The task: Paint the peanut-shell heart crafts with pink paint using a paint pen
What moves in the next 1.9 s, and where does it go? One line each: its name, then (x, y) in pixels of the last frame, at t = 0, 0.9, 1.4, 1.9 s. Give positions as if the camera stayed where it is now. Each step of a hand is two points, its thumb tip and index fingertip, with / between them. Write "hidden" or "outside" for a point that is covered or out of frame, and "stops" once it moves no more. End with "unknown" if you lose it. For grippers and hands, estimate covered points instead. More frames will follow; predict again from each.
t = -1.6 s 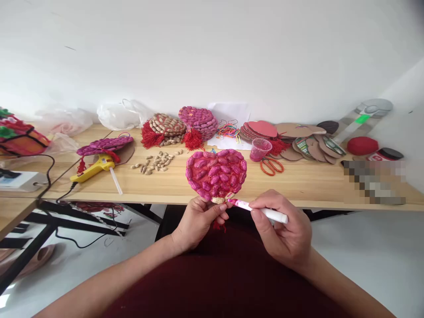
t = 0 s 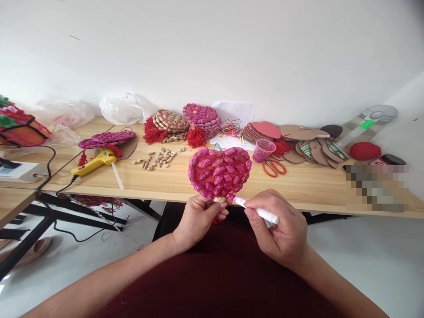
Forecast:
pink peanut-shell heart with red tassel: (219, 172) (205, 165) (216, 177) (224, 167)
white paint pen with pink tip: (254, 208) (278, 189) (284, 188) (251, 178)
left hand: (230, 203)/(229, 203) (227, 196)/(223, 195) (226, 202)/(228, 203) (226, 181)/(226, 188)
right hand: (250, 210)/(248, 208) (277, 196)/(285, 191) (285, 191)/(287, 186) (255, 184)/(249, 173)

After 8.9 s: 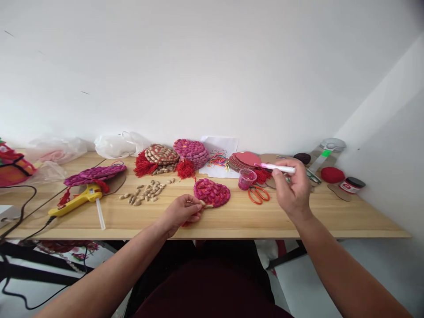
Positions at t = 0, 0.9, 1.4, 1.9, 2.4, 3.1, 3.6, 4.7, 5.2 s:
pink peanut-shell heart with red tassel: (211, 193) (214, 189) (212, 172) (220, 156) (212, 161) (205, 157) stops
white paint pen with pink tip: (276, 168) (250, 173) (256, 168) (262, 153) (241, 159) (228, 169) (229, 168) (227, 168) (232, 165)
left hand: (205, 206)/(199, 206) (212, 207)/(211, 208) (214, 189)/(214, 195) (218, 168)/(222, 178) (217, 175)/(221, 186) (215, 172)/(216, 182) stops
right hand: (274, 171)/(274, 167) (250, 171)/(250, 173) (257, 164)/(257, 168) (263, 150)/(261, 151) (245, 157)/(241, 157) (229, 173)/(228, 168) (229, 172)/(227, 167) (228, 171)/(226, 168) (233, 169)/(231, 165)

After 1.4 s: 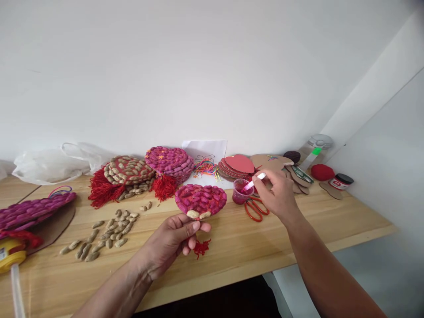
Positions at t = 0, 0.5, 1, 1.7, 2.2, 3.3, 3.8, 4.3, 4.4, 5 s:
pink peanut-shell heart with red tassel: (201, 200) (209, 173) (199, 177) (189, 174) (189, 174) (190, 174) stops
white paint pen with pink tip: (254, 182) (262, 167) (238, 179) (222, 192) (223, 191) (220, 191) (226, 186) stops
left hand: (206, 224)/(205, 228) (208, 192)/(213, 202) (207, 198)/(212, 210) (204, 194)/(206, 205) (202, 196)/(208, 203) stops
right hand: (255, 177)/(254, 181) (265, 164)/(261, 164) (244, 177)/(238, 177) (223, 197)/(221, 192) (223, 195)/(220, 190) (222, 194)/(219, 191) (227, 189)/(225, 185) stops

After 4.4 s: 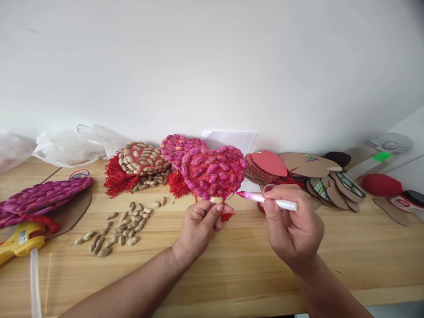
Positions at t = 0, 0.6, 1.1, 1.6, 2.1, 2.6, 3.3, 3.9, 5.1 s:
white paint pen with pink tip: (266, 200) (267, 201) (264, 200) (262, 200) (264, 202) (254, 208) (254, 209) (255, 205) (259, 202)
right hand: (265, 203)/(264, 199) (265, 204)/(264, 199) (264, 204)/(263, 199) (263, 204)/(263, 200) (264, 207)/(263, 201) (256, 211)/(254, 207) (254, 211)/(251, 207) (255, 209)/(254, 205) (258, 207)/(257, 203)

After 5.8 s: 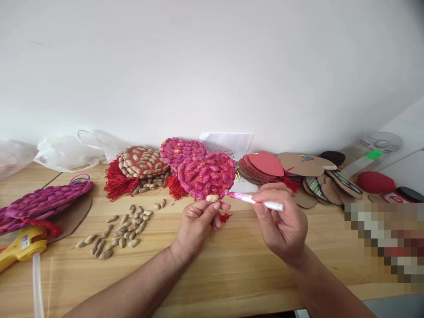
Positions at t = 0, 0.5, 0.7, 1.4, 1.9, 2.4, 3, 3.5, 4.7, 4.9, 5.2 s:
white paint pen with pink tip: (255, 201) (255, 195) (252, 200) (261, 196) (256, 195) (261, 192) (258, 190) (254, 194) (257, 193) (261, 191) (260, 199)
right hand: (255, 204)/(253, 200) (258, 201)/(256, 197) (257, 203)/(256, 198) (262, 199)/(258, 199) (260, 200)/(258, 197) (265, 194)/(261, 192) (265, 192)/(261, 189) (263, 191)/(259, 190) (266, 192)/(263, 190) (267, 192)/(264, 189) (260, 204)/(259, 199)

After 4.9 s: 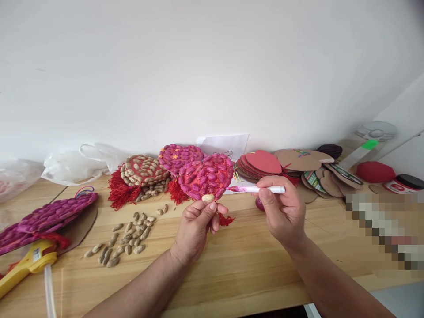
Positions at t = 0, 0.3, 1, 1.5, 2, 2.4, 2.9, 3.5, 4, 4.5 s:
white paint pen with pink tip: (256, 189) (255, 197) (253, 195) (256, 191) (253, 192) (255, 192) (278, 180) (277, 186) (282, 186) (283, 184)
left hand: (218, 202)/(220, 209) (218, 202)/(222, 209) (219, 202)/(224, 212) (219, 202)/(223, 210) (218, 201)/(224, 209) (218, 201)/(223, 210) (218, 202)/(221, 210) (221, 208)/(220, 211) (225, 210)/(225, 214) (225, 210)/(226, 214)
right hand: (261, 190)/(258, 187) (256, 201)/(254, 197) (259, 196)/(256, 192) (260, 194)/(257, 189) (258, 195)/(256, 191) (257, 197)/(254, 193) (287, 182)/(284, 179) (274, 183)/(277, 187) (281, 181)/(281, 185) (279, 181)/(280, 184)

